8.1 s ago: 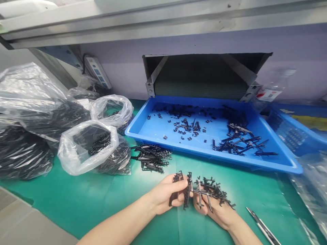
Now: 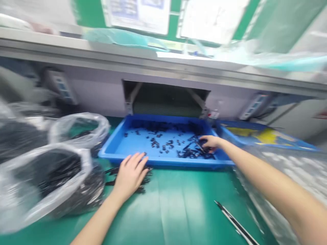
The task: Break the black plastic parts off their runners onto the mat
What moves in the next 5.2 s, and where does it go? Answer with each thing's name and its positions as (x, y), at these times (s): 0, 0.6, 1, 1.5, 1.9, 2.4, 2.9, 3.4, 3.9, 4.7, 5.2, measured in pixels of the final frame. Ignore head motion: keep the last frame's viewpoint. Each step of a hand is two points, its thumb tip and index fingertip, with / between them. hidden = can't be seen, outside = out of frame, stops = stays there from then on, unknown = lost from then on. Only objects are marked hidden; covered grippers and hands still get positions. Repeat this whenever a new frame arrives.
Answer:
large bunch of black runners with parts: (203, 146) (208, 142) (211, 137) (191, 215) (179, 188) stops
small bunch of black runners with parts: (186, 153) (186, 153) (186, 153) (186, 153) (186, 153) (190, 154) (199, 142) (186, 180) hidden hidden hidden
black plastic runner with parts: hidden hidden hidden hidden hidden hidden hidden hidden (200, 129) (192, 129) (171, 181)
right hand: (195, 144)/(196, 143) (211, 142)/(206, 134) (218, 136)/(208, 126) (200, 222)/(176, 203) (182, 170)/(176, 167) (186, 152)/(187, 150) (199, 137)/(196, 135) (194, 180)/(187, 170) (203, 128)/(204, 125) (193, 126)/(193, 130) (179, 190)/(166, 180)

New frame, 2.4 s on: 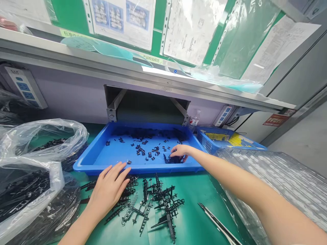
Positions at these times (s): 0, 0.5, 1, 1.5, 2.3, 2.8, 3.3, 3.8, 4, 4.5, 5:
small bunch of black runners with parts: (174, 159) (181, 147) (169, 184) hidden hidden hidden hidden hidden hidden hidden hidden
black plastic runner with parts: hidden hidden hidden (182, 135) (175, 135) (155, 187) hidden hidden hidden hidden hidden
black plastic runner with parts: hidden hidden hidden hidden hidden hidden (136, 133) (139, 135) (159, 141) (168, 187) hidden
left hand: (128, 181)/(130, 169) (128, 181)/(130, 169) (129, 181)/(131, 169) (129, 181)/(132, 168) (128, 177)/(131, 168) (123, 177)/(130, 168) (122, 175)/(129, 168) (122, 176)/(130, 167) (124, 177)/(129, 168) (126, 180)/(130, 170) (125, 177)/(131, 167)
right hand: (170, 157)/(171, 155) (180, 142)/(178, 141) (176, 183)/(170, 175) (184, 133)/(185, 131) (175, 133)/(175, 136) (163, 195)/(150, 187) (145, 134)/(143, 134) (141, 131)/(138, 132) (162, 133)/(157, 135) (176, 179)/(168, 179) (157, 110)/(156, 107)

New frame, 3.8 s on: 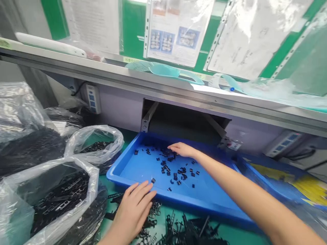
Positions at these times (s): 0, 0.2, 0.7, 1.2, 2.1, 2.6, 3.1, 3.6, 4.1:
black plastic runner with parts: (169, 152) (198, 172) outside hidden hidden hidden hidden hidden hidden
bunch of black plastic strips: hidden hidden hidden hidden hidden hidden hidden outside (137, 221)
left hand: (147, 202)/(156, 192) (150, 205)/(156, 194) (151, 212)/(157, 197) (150, 205)/(158, 193) outside outside outside outside (155, 222)/(135, 236)
right hand: (171, 148)/(167, 148) (202, 162)/(194, 162) outside/(209, 238) (191, 127)/(190, 124) outside outside outside outside outside

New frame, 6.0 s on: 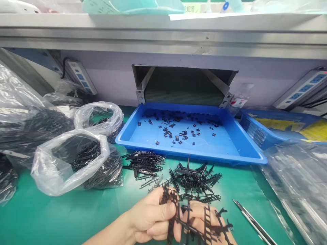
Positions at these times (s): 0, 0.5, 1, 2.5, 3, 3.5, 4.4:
bunch of black plastic strips: (168, 199) (162, 191) (167, 199) (185, 191) (189, 186) (178, 175) (186, 157)
bunch of bare black runners: (204, 227) (215, 218) (209, 232) (234, 220) (239, 223) (269, 221) (261, 210)
left hand: (175, 202)/(178, 219) (174, 190)/(170, 199) (182, 203)/(183, 210) (198, 192)/(197, 202) (194, 185)/(193, 192) (191, 177)/(186, 178) (197, 166)/(192, 162)
right hand: (190, 217)/(182, 223) (200, 206)/(190, 207) (187, 215)/(181, 222) (219, 203)/(203, 200) (213, 197)/(207, 193) (236, 191)/(234, 191) (234, 183)/(224, 174)

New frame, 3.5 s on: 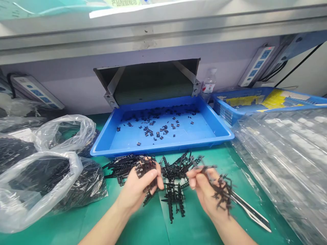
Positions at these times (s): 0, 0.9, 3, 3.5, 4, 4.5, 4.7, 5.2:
bunch of black plastic strips: (146, 171) (149, 154) (164, 189) (152, 171) (114, 188) (108, 202) stops
bunch of bare black runners: (221, 191) (222, 182) (210, 197) (213, 189) (216, 182) (216, 190) (219, 191) (213, 190)
black plastic runner with parts: hidden (142, 191) (142, 191) (142, 191) (142, 191) (146, 187) (142, 191) (176, 176)
left hand: (159, 170)/(159, 172) (162, 159)/(160, 156) (170, 184)/(178, 189) (159, 175)/(158, 172) (120, 190)/(111, 179) (152, 200)/(150, 197) (140, 200)/(144, 191) (169, 178)/(168, 167)
right hand: (198, 172)/(195, 172) (200, 164)/(193, 158) (186, 185)/(183, 187) unknown

